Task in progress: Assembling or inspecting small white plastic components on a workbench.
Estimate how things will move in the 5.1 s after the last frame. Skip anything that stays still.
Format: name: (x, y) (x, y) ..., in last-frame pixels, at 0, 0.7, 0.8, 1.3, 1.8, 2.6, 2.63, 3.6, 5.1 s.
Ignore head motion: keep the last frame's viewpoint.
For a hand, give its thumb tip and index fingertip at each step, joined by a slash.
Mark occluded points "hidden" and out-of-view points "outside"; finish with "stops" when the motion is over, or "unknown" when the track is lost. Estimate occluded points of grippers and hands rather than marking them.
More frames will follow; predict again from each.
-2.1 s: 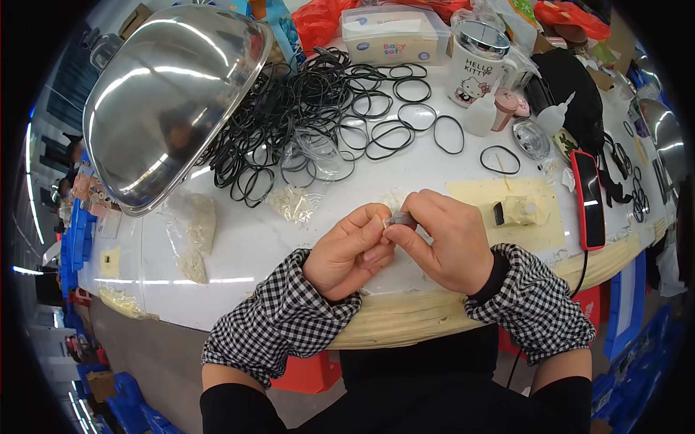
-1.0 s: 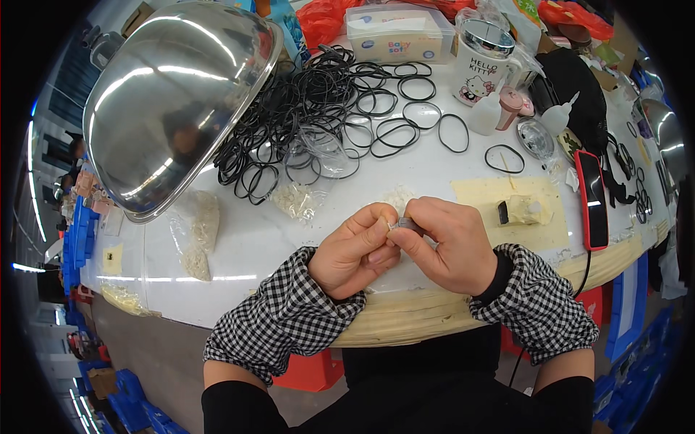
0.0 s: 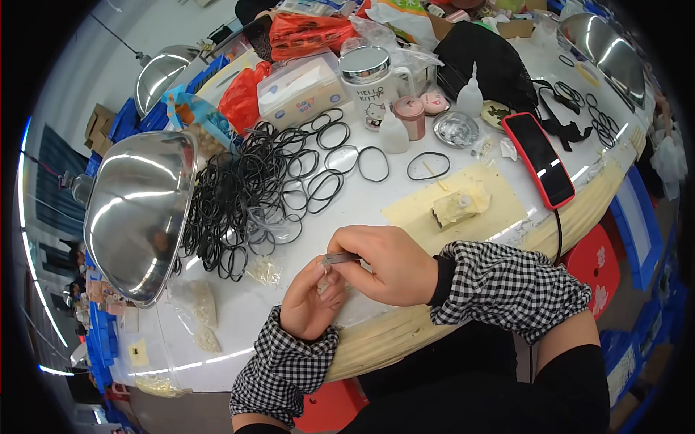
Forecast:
metal tweezers: (343, 258) (372, 261) (371, 262) (367, 263) (367, 263) (364, 263) (364, 261) (353, 249) (364, 249)
handful of small white plastic parts: (323, 284) (299, 276) (298, 277) (301, 276) (299, 276) (299, 276) (299, 277) hidden hidden
left hand: (317, 265)/(331, 270) (286, 254)/(296, 253) (286, 256)/(295, 254) (288, 256)/(296, 255) (286, 256)/(296, 254) (285, 257)/(295, 255) (285, 257)/(295, 255) (323, 264)/(337, 256) (316, 256)/(327, 265)
right hand: (341, 265)/(344, 256) (354, 274)/(356, 262) (357, 275)/(356, 267) (358, 268)/(355, 261) (359, 269)/(356, 261) (361, 267)/(353, 257) (362, 266)/(353, 257) (339, 262)/(337, 251) (354, 257)/(338, 249)

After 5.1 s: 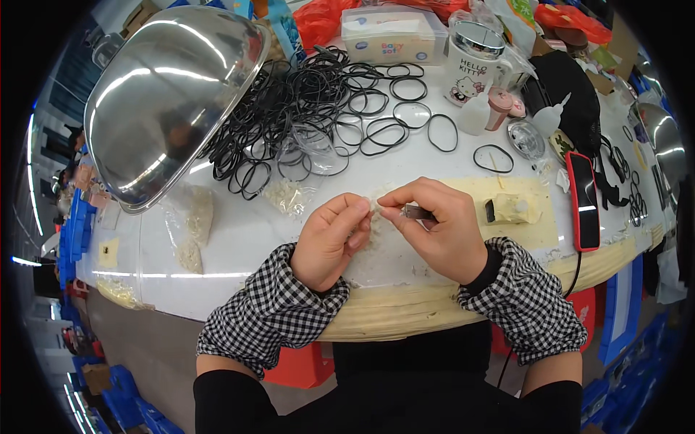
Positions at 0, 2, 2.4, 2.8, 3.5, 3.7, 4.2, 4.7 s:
metal tweezers: (419, 213) (392, 212) stops
right hand: (404, 217)/(392, 202) (373, 227)/(401, 218) (373, 228)/(400, 224) (374, 229)/(402, 228) stops

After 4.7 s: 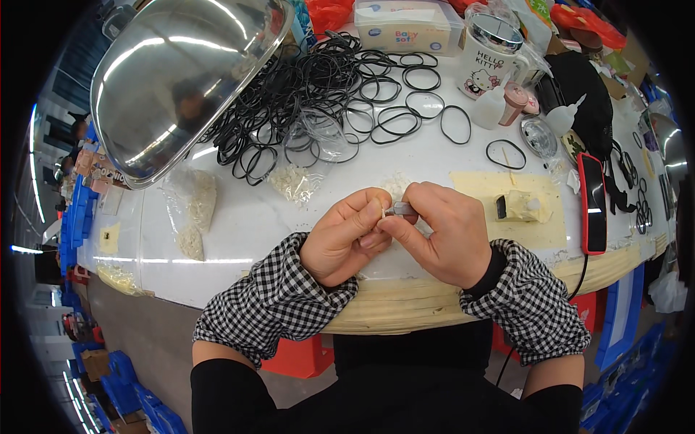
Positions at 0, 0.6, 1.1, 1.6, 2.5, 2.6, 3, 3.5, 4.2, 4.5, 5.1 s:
metal tweezers: (403, 208) (401, 208) (417, 198) (419, 208) (396, 223) (397, 225) (411, 208) (413, 208) (412, 207) (413, 204) (400, 200)
handful of small white plastic parts: hidden hidden hidden (349, 208) (360, 236) (362, 235) hidden hidden hidden hidden hidden
left hand: (371, 200)/(382, 213) (375, 199)/(383, 213) (381, 202)/(392, 214) (348, 182)/(357, 176) (372, 198)/(382, 216) (373, 198)/(378, 216) (372, 199)/(378, 211) (371, 198)/(386, 212) (371, 198)/(391, 211) (374, 198)/(394, 210) (372, 195)/(386, 208)
right hand: (384, 224)/(412, 215) (383, 221)/(412, 216) (398, 207)/(418, 213) (412, 214)/(422, 207) (407, 216)/(404, 204) (408, 218)/(404, 205) (399, 217)/(407, 204) (396, 219)/(405, 207) (394, 219)/(406, 211) (394, 218)/(407, 207) (385, 219)/(414, 206)

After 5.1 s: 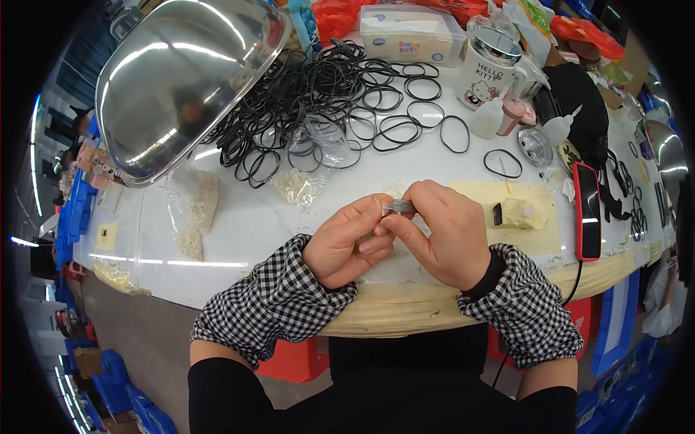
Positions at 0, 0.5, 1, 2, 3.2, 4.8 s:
metal tweezers: (402, 206) (403, 209) (404, 210) (436, 187) (412, 213) (404, 208)
right hand: (387, 223)/(414, 212) (386, 224)/(414, 215) (387, 223)/(415, 218) (417, 190)/(431, 197) (395, 222)/(405, 206) (389, 221)/(414, 213)

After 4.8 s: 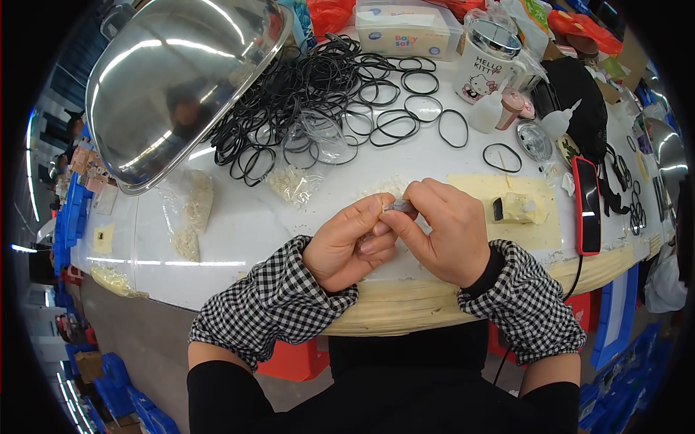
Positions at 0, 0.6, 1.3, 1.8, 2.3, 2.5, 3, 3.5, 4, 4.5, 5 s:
metal tweezers: (402, 205) (403, 206) (404, 217) (453, 181) (433, 213) (425, 216) (423, 215) (408, 204) (406, 206) stops
handful of small white plastic parts: hidden hidden hidden (362, 218) (359, 217) (358, 218) (360, 229) (362, 241) stops
left hand: (374, 196)/(388, 213) (375, 198)/(385, 216) (373, 201)/(387, 212) (356, 193)/(372, 200) (357, 192)/(370, 198) (363, 189)/(374, 200) (385, 202)/(397, 209) (375, 194)/(392, 212) (376, 197)/(393, 217) stops
right hand: (387, 219)/(413, 209) (387, 218)/(413, 215) (383, 228)/(410, 229) (438, 183)/(445, 183) (449, 213)/(453, 213) (442, 214)/(444, 208) (409, 220)/(411, 203) (388, 221)/(418, 209) (387, 220)/(418, 212) stops

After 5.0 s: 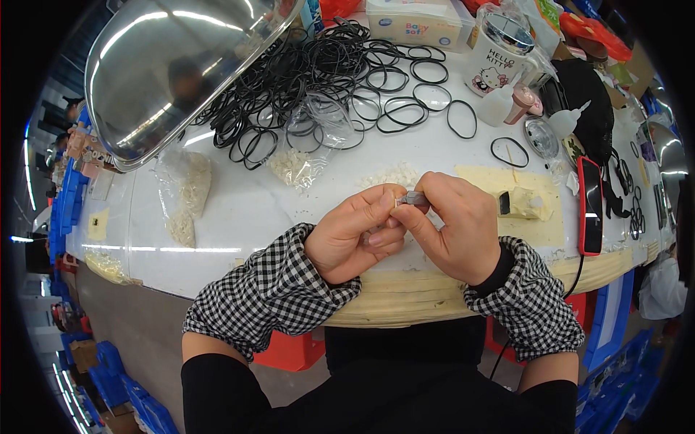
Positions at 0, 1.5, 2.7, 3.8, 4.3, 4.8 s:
metal tweezers: (415, 199) (442, 199) (444, 194) (418, 190) (411, 196) (410, 198)
handful of small white plastic parts: (371, 232) (362, 206) hidden hidden hidden hidden
left hand: (387, 188)/(402, 208) (360, 178)/(374, 179) (392, 192)/(408, 197) (379, 180)/(404, 197) (382, 190)/(395, 203) (383, 192)/(397, 199)
right hand: (394, 211)/(426, 207) (457, 192)/(457, 192) (425, 199)/(425, 185) (396, 209)/(413, 195) (391, 209)/(418, 201) (391, 210)/(418, 204)

